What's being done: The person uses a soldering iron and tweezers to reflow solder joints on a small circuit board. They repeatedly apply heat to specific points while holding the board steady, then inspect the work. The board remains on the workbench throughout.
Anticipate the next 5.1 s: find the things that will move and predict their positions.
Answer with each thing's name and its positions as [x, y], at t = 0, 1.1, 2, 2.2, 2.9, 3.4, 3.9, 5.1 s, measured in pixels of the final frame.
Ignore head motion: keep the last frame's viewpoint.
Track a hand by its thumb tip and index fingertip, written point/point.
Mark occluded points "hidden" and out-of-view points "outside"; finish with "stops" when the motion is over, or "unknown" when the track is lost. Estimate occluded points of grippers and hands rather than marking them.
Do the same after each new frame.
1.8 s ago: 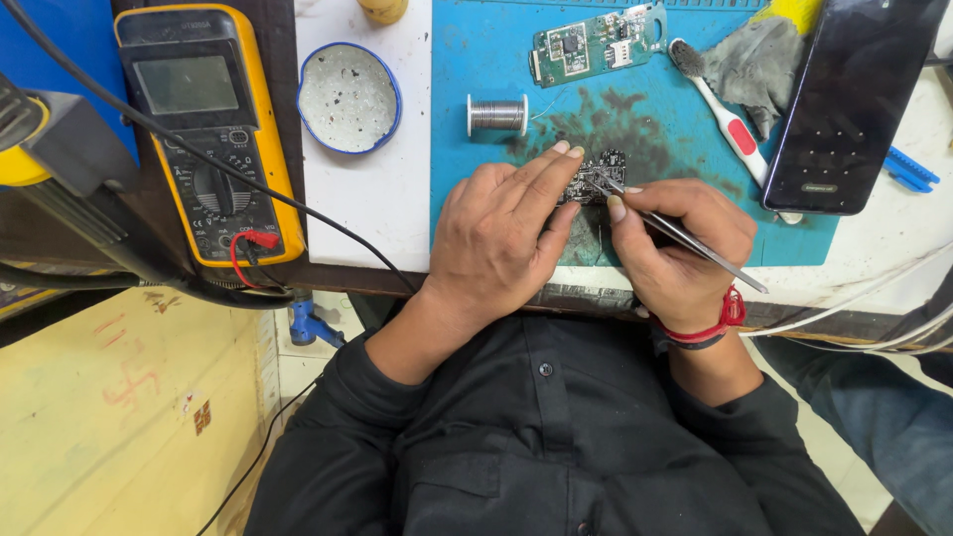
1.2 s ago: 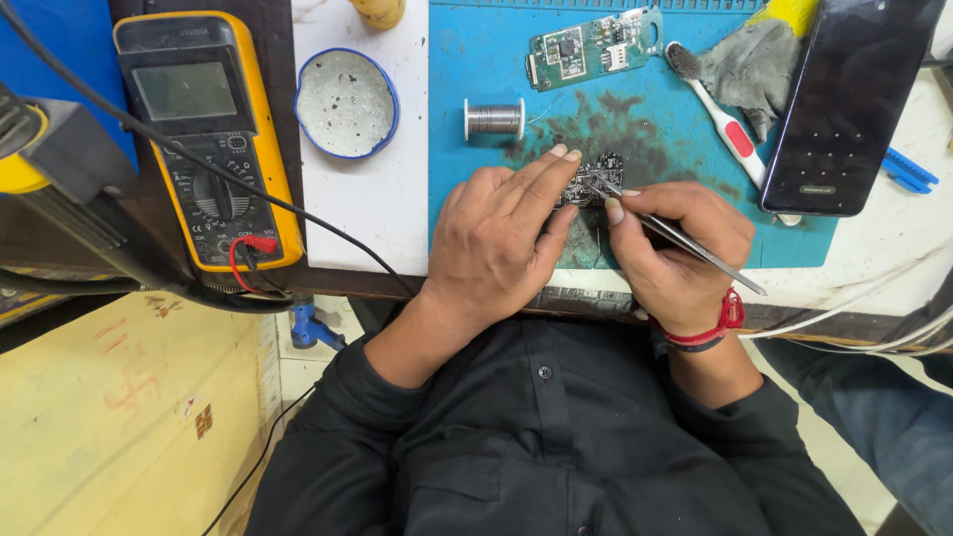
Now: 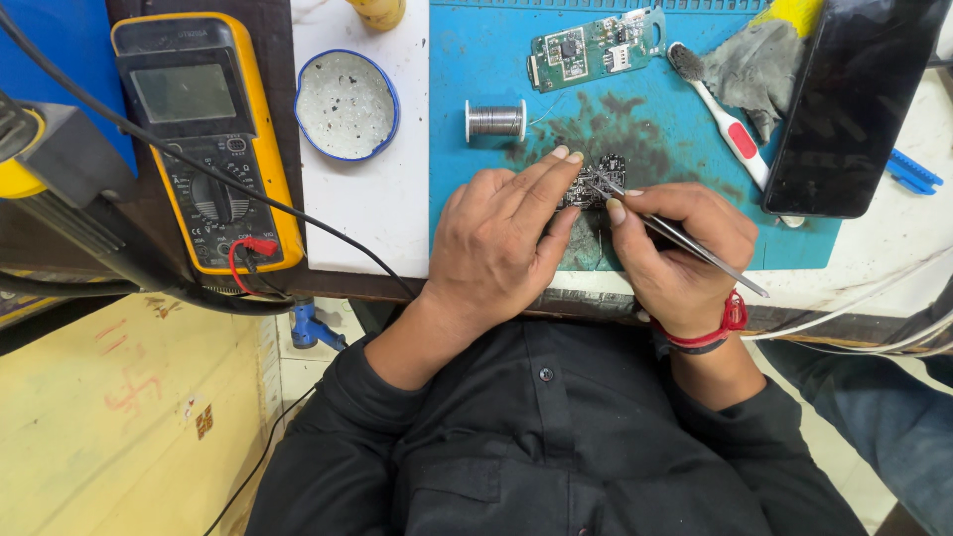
metal tweezers: [685, 240] [680, 239] [681, 239] [678, 238] [684, 239] [690, 238] [888, 172] outside
black smartphone: [853, 106] [853, 106] [853, 106] [853, 106] [853, 106] [853, 106] [855, 97] [920, 163]
right hand: [618, 202]/[634, 197] [618, 201]/[634, 196] [618, 201]/[633, 197] [615, 203]/[631, 198] [620, 200]/[636, 196] [652, 197]/[655, 181] [764, 173]/[910, 121] outside/[945, 178]

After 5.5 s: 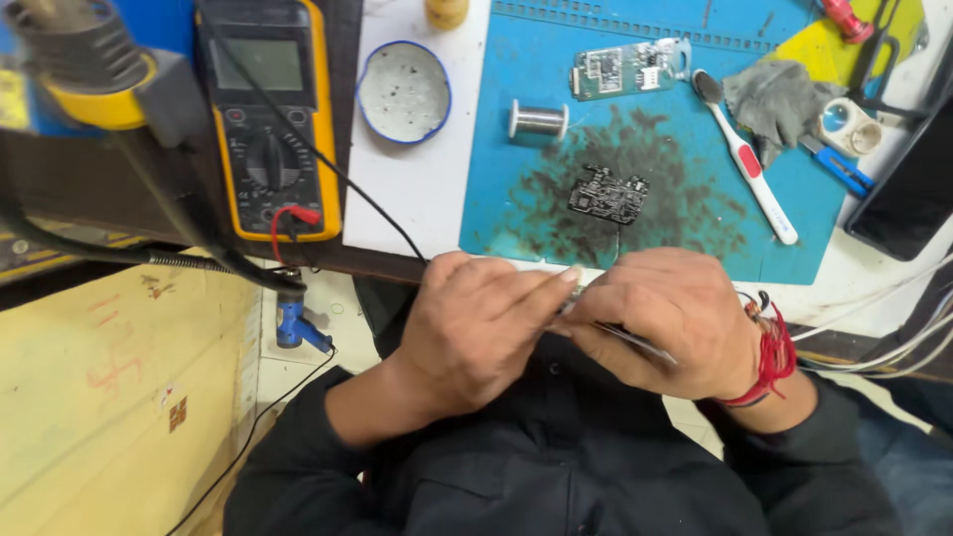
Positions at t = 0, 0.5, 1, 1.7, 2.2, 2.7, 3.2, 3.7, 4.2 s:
metal tweezers: [616, 333] [403, 348] [283, 317] [485, 253] [530, 221] stops
gray soldering iron: hidden hidden [858, 118] [718, 281] [714, 293] stops
left hand: [543, 317]/[569, 270] [430, 360]/[434, 330] [327, 330]/[314, 285] [546, 233]/[544, 204] [579, 217]/[572, 202] stops

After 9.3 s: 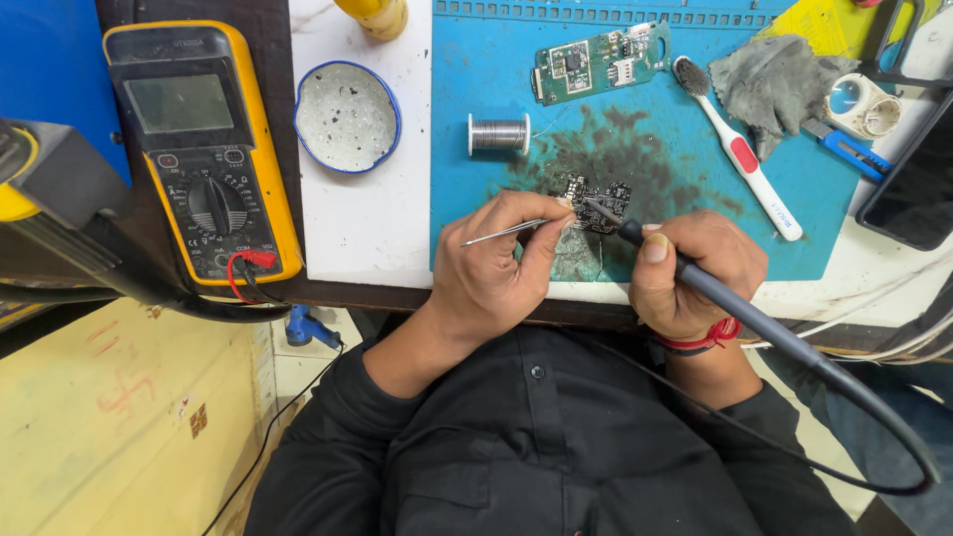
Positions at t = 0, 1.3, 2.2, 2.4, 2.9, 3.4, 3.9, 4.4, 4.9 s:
gray soldering iron: [707, 286] [708, 288] [718, 284] [688, 278] [701, 294] stops
right hand: [656, 229]/[663, 235] [654, 229]/[664, 235] [669, 226]/[672, 221] [646, 216]/[661, 189] [646, 244]/[671, 213] [635, 246]/[651, 235] stops

